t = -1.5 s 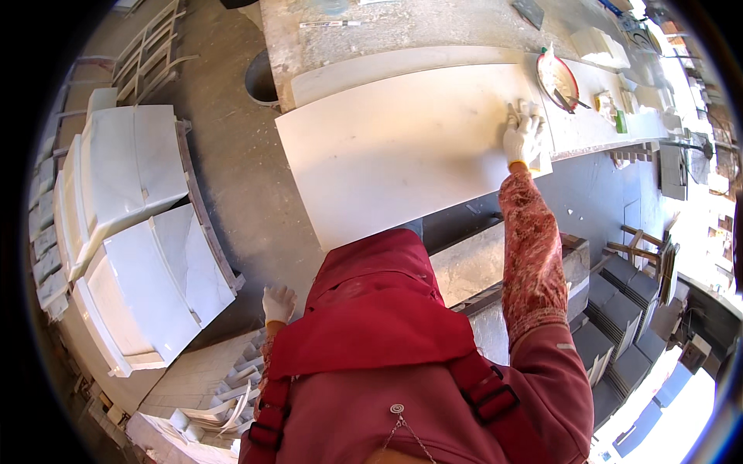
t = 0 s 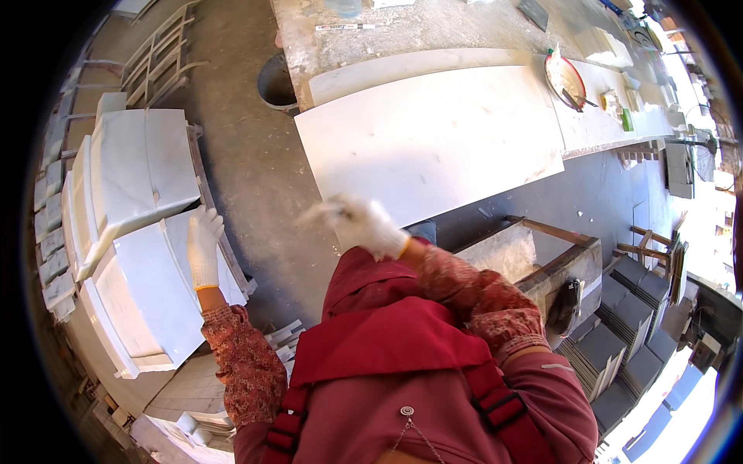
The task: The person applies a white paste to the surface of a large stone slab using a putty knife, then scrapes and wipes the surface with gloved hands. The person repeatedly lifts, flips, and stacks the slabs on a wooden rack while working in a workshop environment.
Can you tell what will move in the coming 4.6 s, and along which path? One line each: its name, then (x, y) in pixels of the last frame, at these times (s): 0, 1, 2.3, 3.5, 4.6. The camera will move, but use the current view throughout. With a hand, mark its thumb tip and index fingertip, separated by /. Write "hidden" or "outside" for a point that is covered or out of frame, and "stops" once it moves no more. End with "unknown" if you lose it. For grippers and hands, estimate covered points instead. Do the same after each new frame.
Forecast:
plain white marble slab: (432, 142) (432, 142) (459, 141) (457, 140) (434, 161)
loose white wiping glove: (322, 213) (331, 167) (388, 29) stops
left hand: (196, 213)/(207, 206) (242, 214)/(246, 207) (311, 130)/(295, 138) (270, 167)/(299, 183) (272, 133)/(280, 141)
right hand: (328, 224)/(323, 204) (327, 146)/(322, 144) (551, 179)/(536, 182) (622, 216)/(606, 213) (558, 190)/(539, 180)

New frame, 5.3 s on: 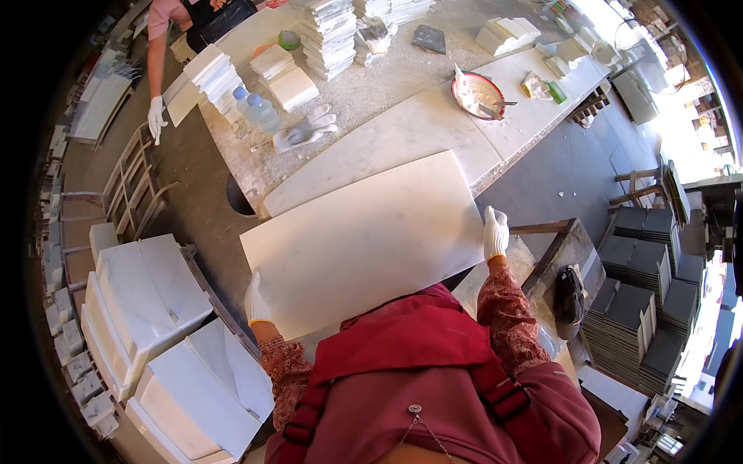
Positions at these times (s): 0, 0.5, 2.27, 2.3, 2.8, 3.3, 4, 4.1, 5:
grey-veined white marble slab: hidden hidden (499, 424) (499, 424) (499, 424) (499, 424) (496, 423) (496, 423) (496, 447)
left hand: (255, 271)/(265, 267) (255, 264)/(265, 265) (502, 415)/(501, 411) (504, 420)/(503, 415) (509, 427)/(507, 422) (501, 401)/(505, 391) (521, 392)/(531, 383) (520, 397)/(524, 388) (525, 426)/(522, 416)
right hand: (490, 207)/(490, 212) (485, 222)/(474, 218) (409, 452)/(408, 446) (411, 453)/(409, 447) (425, 463)/(421, 460) (444, 454)/(439, 451) (459, 446)/(454, 443) (458, 447)/(454, 443) outside

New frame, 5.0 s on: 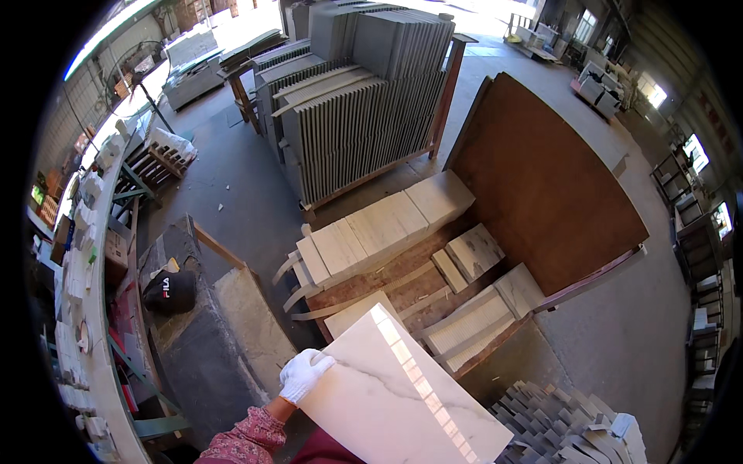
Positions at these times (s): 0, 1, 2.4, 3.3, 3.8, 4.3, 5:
grey-veined white marble slab: (395, 400) outside (123, 431) (127, 428) (126, 429) (127, 430) (143, 431)
right hand: (482, 451)/(475, 442) (258, 444)/(258, 426) (111, 367)/(112, 365) (115, 369)/(121, 356) (122, 378)/(128, 363) (122, 374)/(132, 364) (157, 355)/(154, 358)

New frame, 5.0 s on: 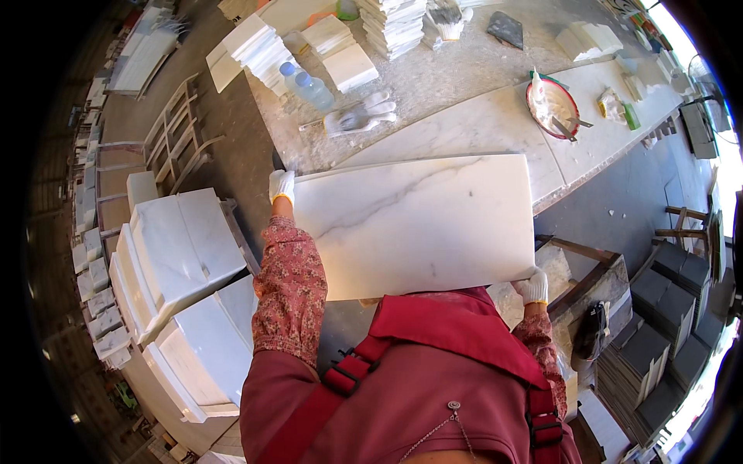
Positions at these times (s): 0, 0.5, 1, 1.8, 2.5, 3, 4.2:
plain white marble slab: hidden hidden hidden hidden (676, 195) (702, 183) (726, 169)
grey-veined white marble slab: (412, 226) (412, 228) (404, 228) (441, 213) (618, 195) (664, 182) (710, 170)
left hand: (293, 174)/(291, 175) (279, 166)/(277, 177) (274, 196)/(289, 205) (270, 233)/(274, 225) (567, 66)/(516, 52) (693, 117)/(687, 116) unknown
right hand: (527, 260)/(522, 252) (543, 255)/(526, 244) (539, 220)/(522, 226) (560, 210)/(536, 213) (640, 255)/(638, 246) (632, 298)/(628, 289) (694, 221)/(692, 223)

